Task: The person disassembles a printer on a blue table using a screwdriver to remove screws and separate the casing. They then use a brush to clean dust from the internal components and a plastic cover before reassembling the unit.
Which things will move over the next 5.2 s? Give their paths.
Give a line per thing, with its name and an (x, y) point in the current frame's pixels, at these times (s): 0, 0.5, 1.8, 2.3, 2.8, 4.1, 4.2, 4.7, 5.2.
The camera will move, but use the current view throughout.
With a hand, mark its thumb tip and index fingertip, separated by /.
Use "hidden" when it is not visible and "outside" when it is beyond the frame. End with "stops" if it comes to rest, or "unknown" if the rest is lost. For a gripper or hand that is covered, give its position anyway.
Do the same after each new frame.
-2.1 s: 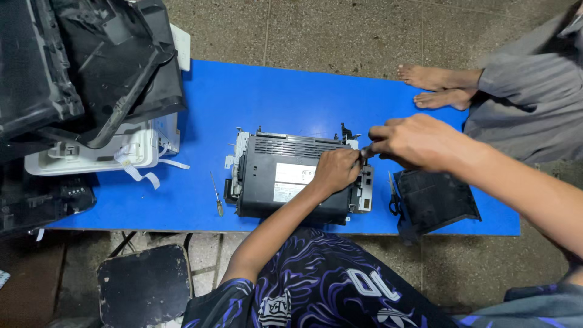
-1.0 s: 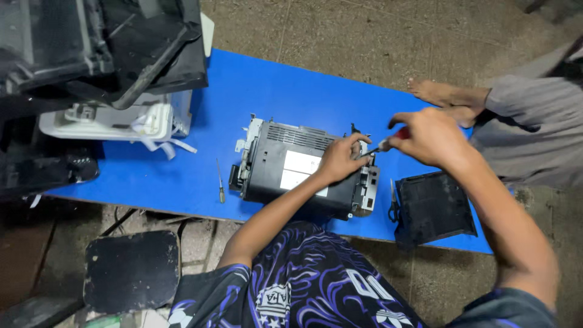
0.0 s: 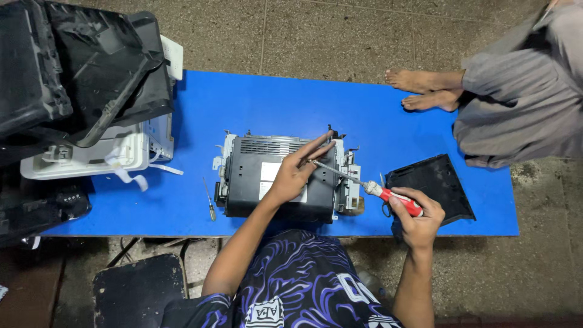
red-handled screwdriver: (373, 189) (376, 188) (360, 188) (391, 220) (380, 213) (379, 225) (367, 228) (276, 253) (209, 247)
left hand: (315, 165)/(326, 136) (315, 173)/(333, 147) (292, 144)/(303, 135) (329, 195)/(341, 188) (313, 189)/(323, 182) (214, 184)/(218, 178) (201, 184)/(206, 177) (211, 197)/(216, 190) (213, 218)/(234, 216)
right hand: (392, 197)/(397, 189) (396, 196)/(400, 188) (376, 197)/(395, 187) (396, 229)/(439, 222) (374, 224)/(410, 213) (396, 232)/(437, 223) (387, 236)/(428, 226) (298, 266)/(334, 267) (229, 279)/(232, 254)

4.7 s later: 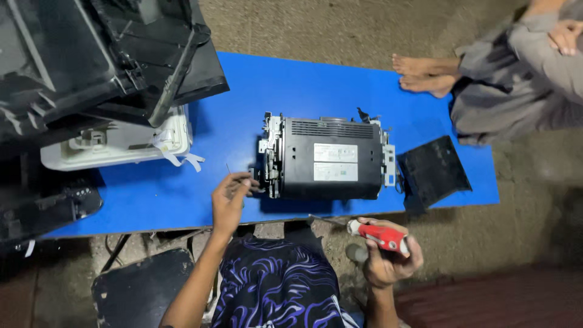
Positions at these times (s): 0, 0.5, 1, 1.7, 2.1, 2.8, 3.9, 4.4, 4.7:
red-handled screwdriver: (355, 228) (262, 232) (226, 217) (206, 201) (209, 201) stops
printer chassis: (326, 158) (326, 158) (326, 158) (326, 158) (326, 158) (318, 162) (304, 187) (305, 179) (307, 174)
left hand: (249, 182)/(251, 176) (243, 205)/(263, 202) (226, 196)/(235, 196) (214, 177)/(205, 180) (232, 184)/(219, 172) (287, 181)/(292, 189) (277, 224)/(288, 205) (285, 215)/(295, 198) (285, 209)/(301, 199)
right hand: (365, 239)/(410, 235) (287, 260)/(284, 237) (263, 254)/(252, 233) (303, 240)/(306, 225) (351, 180)/(371, 163) (318, 137)/(335, 115) (320, 240)/(310, 227) (325, 230)/(312, 216) (329, 224)/(319, 209)

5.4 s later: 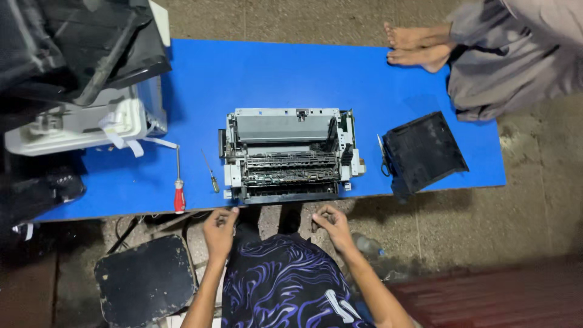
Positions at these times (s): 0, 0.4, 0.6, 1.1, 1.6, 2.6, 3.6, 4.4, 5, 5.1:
printer chassis: (289, 155) (290, 156) (292, 157) (288, 138) (288, 118) stops
black U-shaped printer cover: (23, 41) (23, 41) (23, 41) (23, 41) (23, 41) (23, 41) (23, 41) outside (291, 122) (296, 125)
left hand: (238, 210)/(235, 214) (224, 148)/(220, 142) (249, 98)/(253, 97) (240, 106)/(242, 117) (246, 149)/(234, 140) (265, 134)/(247, 129) (42, 115)/outside outside (229, 189)/(248, 173) (243, 201)/(257, 188)
right hand: (314, 215)/(314, 213) (297, 205)/(321, 200) (295, 203)/(324, 194) (314, 171)/(336, 154) (326, 122)/(333, 101) (328, 148)/(331, 126) (262, 212)/(258, 196) (244, 211)/(246, 188) (271, 201)/(272, 178) (291, 205)/(290, 188)

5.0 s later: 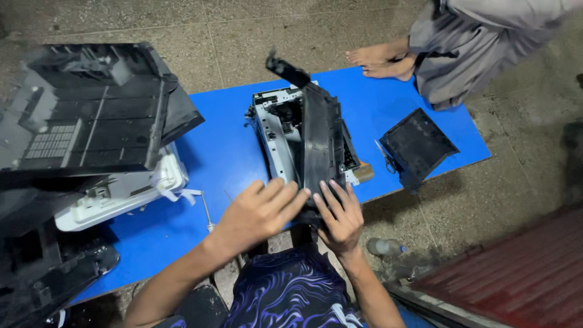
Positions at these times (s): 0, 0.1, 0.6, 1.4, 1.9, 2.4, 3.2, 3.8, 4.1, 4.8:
black U-shaped printer cover: (321, 141) (325, 143) (334, 161) (372, 247) (386, 253) (351, 272) (331, 252) (308, 275) (295, 284) (280, 302)
grey electric air blower: hidden hidden hidden hidden hidden (373, 319) (344, 311) outside outside outside
left hand: (292, 208)/(308, 189) (309, 215)/(324, 199) (297, 182)/(277, 161) (372, 219)/(366, 198) (385, 228)/(401, 234) (355, 252)/(358, 260) (340, 241)/(344, 250) (323, 269)/(321, 270) (312, 279)/(310, 268) (294, 297)/(296, 300)
right hand: (316, 216)/(316, 193) (333, 216)/(332, 199) (387, 199)/(382, 187) (372, 288)/(375, 295) (383, 321)/(387, 302) outside/(385, 319) (331, 301)/(334, 309) outside outside outside

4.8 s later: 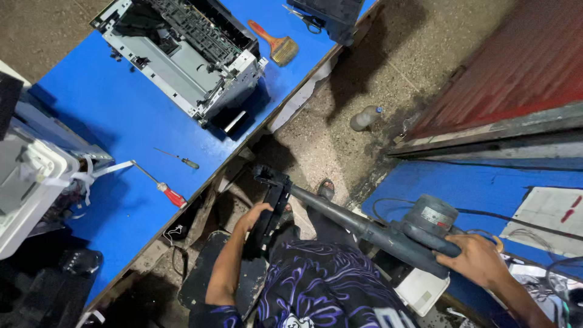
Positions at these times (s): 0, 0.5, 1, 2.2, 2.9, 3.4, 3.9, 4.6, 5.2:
black U-shaped printer cover: (270, 214) (265, 215) (272, 191) (245, 234) (235, 236) (258, 196) (253, 189) (248, 176) (266, 115)
grey electric air blower: (405, 237) (409, 236) (382, 250) (378, 212) hidden hidden hidden hidden hidden
left hand: (278, 204)/(285, 205) (276, 204)/(283, 193) (278, 175)/(280, 169) (252, 217)/(252, 205) (244, 229)/(236, 219) (269, 204)/(271, 178) (262, 193)/(272, 185) (247, 172)/(258, 167) (265, 121)/(280, 127)
right hand: (437, 258)/(446, 238) (432, 248)/(443, 228) (410, 258)/(420, 241) (398, 217)/(410, 200) (372, 259)/(384, 256) (370, 282)/(380, 280) (372, 326)/(384, 326) (291, 313)/(298, 312) (330, 143)/(336, 129)

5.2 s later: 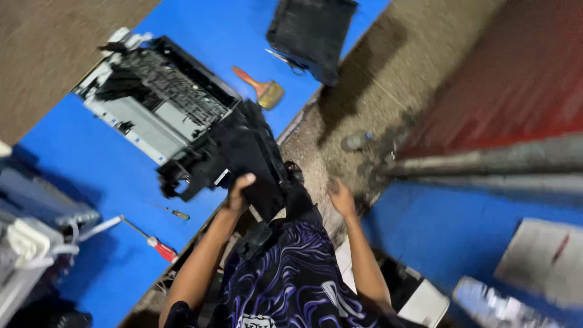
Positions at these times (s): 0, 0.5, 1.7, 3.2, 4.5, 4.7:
black U-shaped printer cover: (255, 164) (221, 155) (230, 136) (260, 155) (254, 168) (241, 163)
orange-handled paintbrush: (261, 88) (258, 89) (250, 151) (289, 193) (289, 148) (277, 158)
left hand: (254, 172)/(270, 174) (183, 169)/(199, 132) (222, 154)/(221, 132) (260, 155)/(255, 132) (252, 158)/(256, 148) (244, 153)/(250, 143)
right hand: (321, 182)/(326, 167) (260, 104)/(254, 71) (240, 169)/(240, 155) (273, 193)/(262, 186) (264, 160)/(275, 154) (255, 169)/(261, 164)

